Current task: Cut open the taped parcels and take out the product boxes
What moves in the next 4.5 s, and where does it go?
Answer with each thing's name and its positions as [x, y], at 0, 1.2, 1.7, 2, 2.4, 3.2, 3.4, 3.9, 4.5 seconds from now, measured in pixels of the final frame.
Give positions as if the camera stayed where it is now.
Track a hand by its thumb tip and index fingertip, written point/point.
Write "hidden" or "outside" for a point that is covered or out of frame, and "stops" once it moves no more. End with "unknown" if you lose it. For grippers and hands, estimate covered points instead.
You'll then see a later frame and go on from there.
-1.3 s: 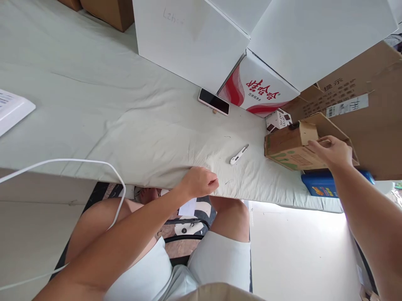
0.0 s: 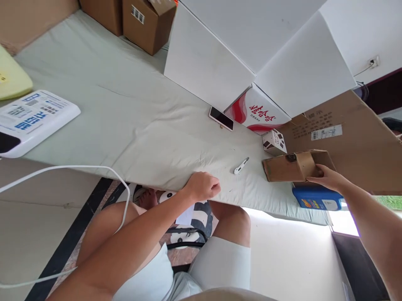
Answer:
taped brown parcel with white label: [148, 23] [148, 23] [148, 23] [148, 23] [148, 23] [135, 21] [115, 37] [214, 170] [235, 161]
left hand: [215, 186]/[208, 193] [219, 182]/[211, 189] [216, 181]/[204, 184] [190, 139]/[179, 148] [148, 125]/[140, 137] [161, 130]/[156, 145] [156, 130]/[151, 146] [175, 141]/[176, 137] [214, 153]/[200, 141]

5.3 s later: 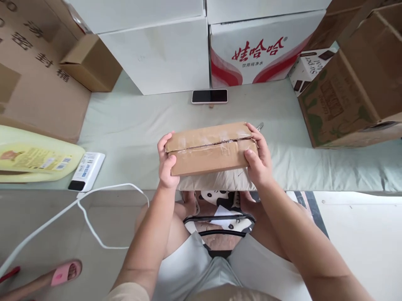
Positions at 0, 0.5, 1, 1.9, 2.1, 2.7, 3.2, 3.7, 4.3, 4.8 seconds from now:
taped brown parcel with white label: [210, 150] [211, 153] [213, 155] [207, 161] [204, 158] [208, 159] stops
white utility knife: [259, 128] [259, 128] [259, 137] [258, 179] [253, 179] [240, 183] [237, 184] [228, 188] [233, 187] [231, 186]
left hand: [173, 158]/[169, 137] [174, 164]/[168, 144] [176, 167]/[172, 147] [181, 175]/[177, 152] [181, 174]/[177, 152] [180, 174]/[177, 152] [180, 173]/[176, 151] stops

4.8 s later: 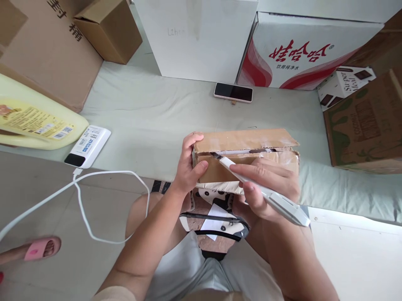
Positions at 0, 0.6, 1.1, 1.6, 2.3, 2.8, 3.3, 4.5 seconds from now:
taped brown parcel with white label: [245, 156] [243, 156] [234, 153] [223, 147] [264, 143] [259, 154] [225, 156] [227, 155]
white utility knife: [264, 191] [264, 193] [317, 155] [276, 144] [292, 139] stops
white Super Meal product box: hidden hidden [229, 138] [243, 134] [266, 127] [251, 147] [218, 147] [217, 142]
left hand: [205, 165]/[202, 138] [205, 165]/[200, 138] [199, 146]/[197, 125] [196, 140]/[198, 129] [227, 115]/[221, 122] [227, 146]/[217, 141] [193, 152]/[185, 147] [191, 161]/[196, 158]
right hand: [243, 183]/[231, 175] [248, 194]/[233, 182] [323, 151]/[322, 142] [281, 158]/[283, 142] [303, 146]/[299, 131] [289, 163]/[288, 145] [261, 160]/[260, 141] [259, 160]/[256, 143]

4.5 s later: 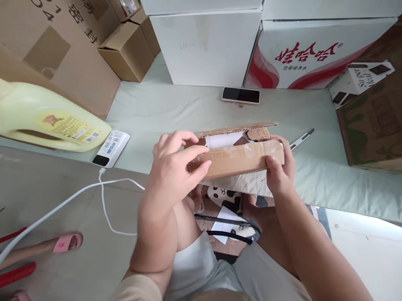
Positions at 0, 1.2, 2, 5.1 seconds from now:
taped brown parcel with white label: [236, 152] [245, 166] [239, 150] [333, 111]
white Super Meal product box: [226, 140] [248, 158] [253, 152] [219, 147]
left hand: [203, 158]/[207, 154] [198, 163]/[221, 173] [209, 141]/[215, 159] [213, 149]/[215, 165]
right hand: [267, 157]/[264, 141] [298, 169]/[282, 191] [299, 169]/[277, 178] [240, 174]/[255, 136]

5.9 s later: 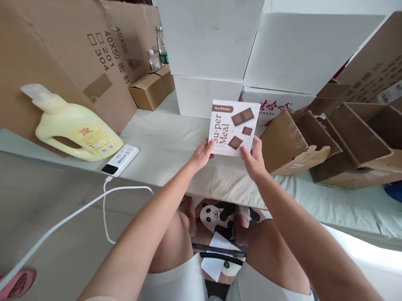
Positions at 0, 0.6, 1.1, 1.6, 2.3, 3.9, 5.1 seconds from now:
white Super Meal product box: [233, 128] [244, 67] [316, 219] [368, 210] [361, 200] [332, 154] [322, 133]
left hand: [217, 137]/[218, 140] [226, 80]/[222, 94] [237, 180]/[238, 185] [230, 181]/[228, 180] [233, 184]/[232, 188] [236, 182]/[232, 188] [232, 187]/[230, 191]
right hand: [243, 144]/[248, 136] [256, 87]/[257, 84] [365, 242]/[342, 221] outside [357, 218]/[365, 212] [329, 167]/[338, 159] [345, 143]/[341, 134]

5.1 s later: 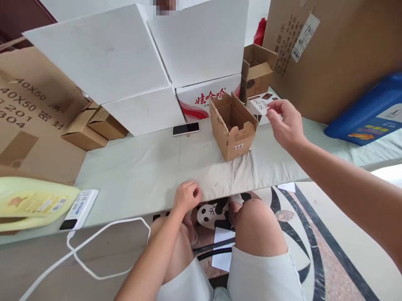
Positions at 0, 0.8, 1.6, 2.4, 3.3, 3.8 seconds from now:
taped brown parcel with white label: [232, 127] [301, 131] [277, 129] stops
plain taped brown parcel: [109, 124] [109, 124] [109, 124] [109, 124] [111, 150] [182, 173]
left hand: [197, 191]/[195, 196] [198, 191]/[199, 195] [181, 186]/[181, 192] [143, 185]/[132, 192] [97, 181]/[101, 186] [133, 166]/[140, 161]
right hand: [261, 117]/[259, 109] [298, 159]/[315, 146] [300, 149]/[302, 118] [128, 151]/[125, 142] [119, 162]/[112, 148] [196, 166]/[201, 149]

